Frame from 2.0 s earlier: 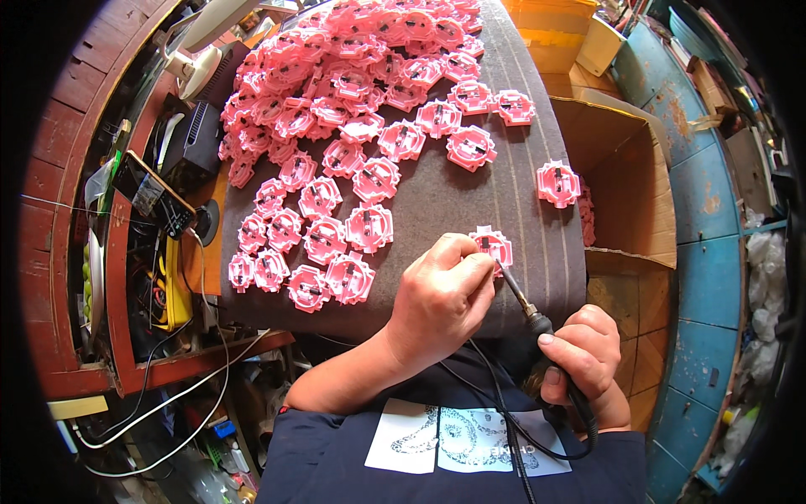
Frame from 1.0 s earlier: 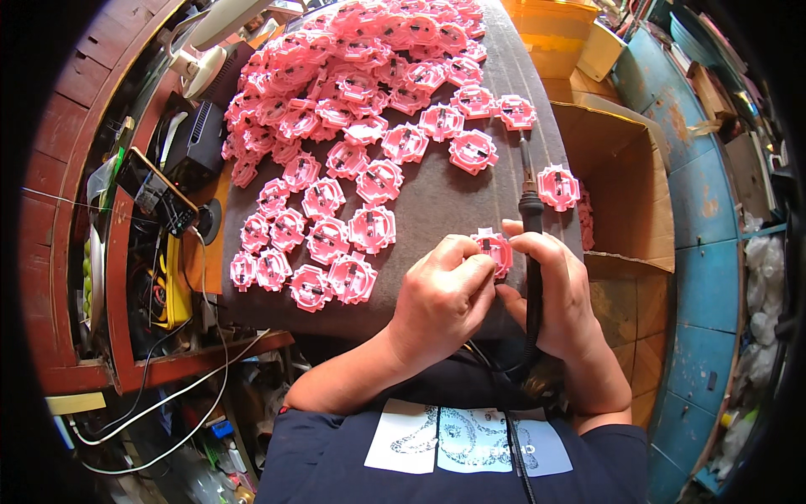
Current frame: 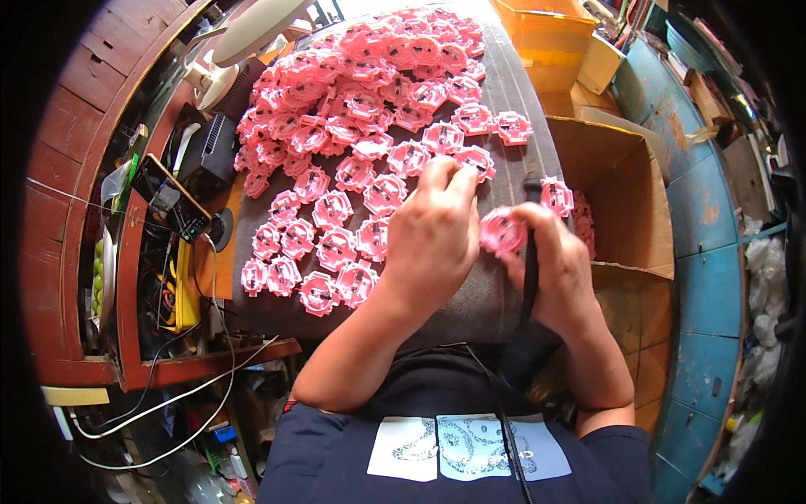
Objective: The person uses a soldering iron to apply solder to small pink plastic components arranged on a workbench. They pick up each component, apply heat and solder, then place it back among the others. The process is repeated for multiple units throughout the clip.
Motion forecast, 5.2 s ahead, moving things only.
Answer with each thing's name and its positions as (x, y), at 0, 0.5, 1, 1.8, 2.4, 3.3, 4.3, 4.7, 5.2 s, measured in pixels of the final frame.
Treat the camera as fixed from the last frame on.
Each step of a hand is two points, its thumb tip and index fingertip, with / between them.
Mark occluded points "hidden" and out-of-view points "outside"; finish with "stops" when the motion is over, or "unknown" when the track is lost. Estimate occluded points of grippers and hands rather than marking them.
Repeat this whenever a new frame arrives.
black soldering iron: (531, 192) (560, 198) (528, 199) (549, 205) (553, 212) (559, 201) (547, 228) (563, 242) (534, 256)
pink plastic component: (502, 233) (545, 193) stops
pink plastic component: (474, 164) (486, 237) (486, 256) (409, 104) hidden hidden hidden hidden hidden
pink plastic component: (442, 139) (442, 139) (442, 139) (442, 139) (455, 161) (496, 238) (497, 263) stops
left hand: (470, 201)/(474, 171) (494, 263)/(489, 239) (490, 284)/(485, 241) (416, 120)/(408, 96) (448, 183)/(453, 153) (487, 255)/(502, 237) (504, 292)/(512, 275) (504, 289)/(505, 279) (499, 290)/(502, 278)
right hand: (511, 250)/(517, 206) (526, 258)/(537, 223) (513, 262)/(513, 228) (524, 266)/(531, 235) (522, 270)/(531, 245) (524, 261)/(536, 233) (518, 284)/(529, 257) (523, 294)/(538, 275) (506, 303)/(514, 288)

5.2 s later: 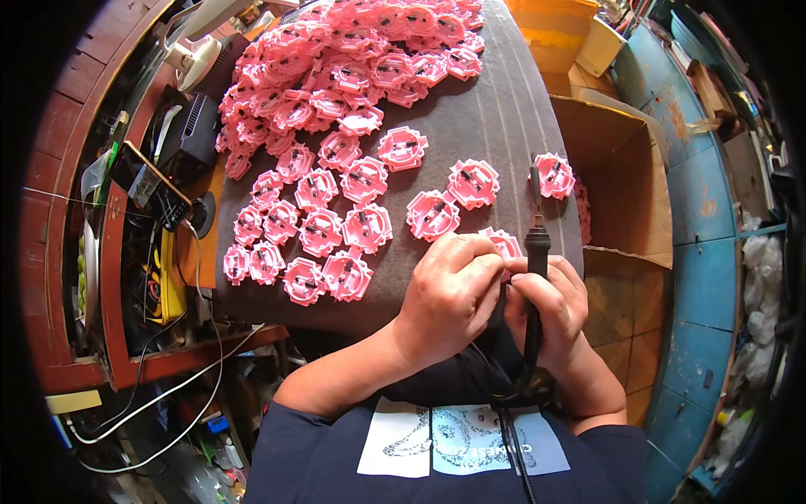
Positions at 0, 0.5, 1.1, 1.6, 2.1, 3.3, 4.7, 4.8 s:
black soldering iron: (538, 242) (570, 294) (550, 324) (548, 327) (547, 327) (578, 274) (544, 216) (545, 216)
right hand: (506, 291)/(516, 276) (558, 376)/(578, 302) (551, 356)/(555, 335) (549, 355)/(552, 336) (549, 355)/(549, 338) (547, 314)/(568, 290) (497, 285)/(520, 239) (497, 283)/(522, 238)

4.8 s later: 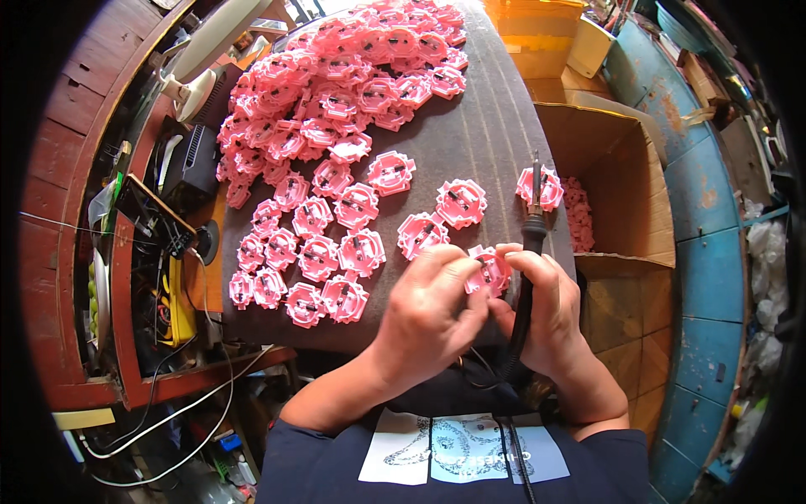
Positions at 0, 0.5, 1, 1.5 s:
black soldering iron: (534, 229) (558, 235) (511, 270) (515, 252)
pink plastic component: (487, 271) (516, 234) stops
pink plastic component: (422, 236) (449, 271) (466, 281) (464, 280)
left hand: (473, 284)/(477, 264) (456, 306)/(462, 271) (457, 318)/(465, 274) (466, 310)/(476, 292)
right hand: (492, 298)/(510, 253) (506, 294)/(526, 257) (475, 317)/(477, 298) (485, 306)/(489, 285)

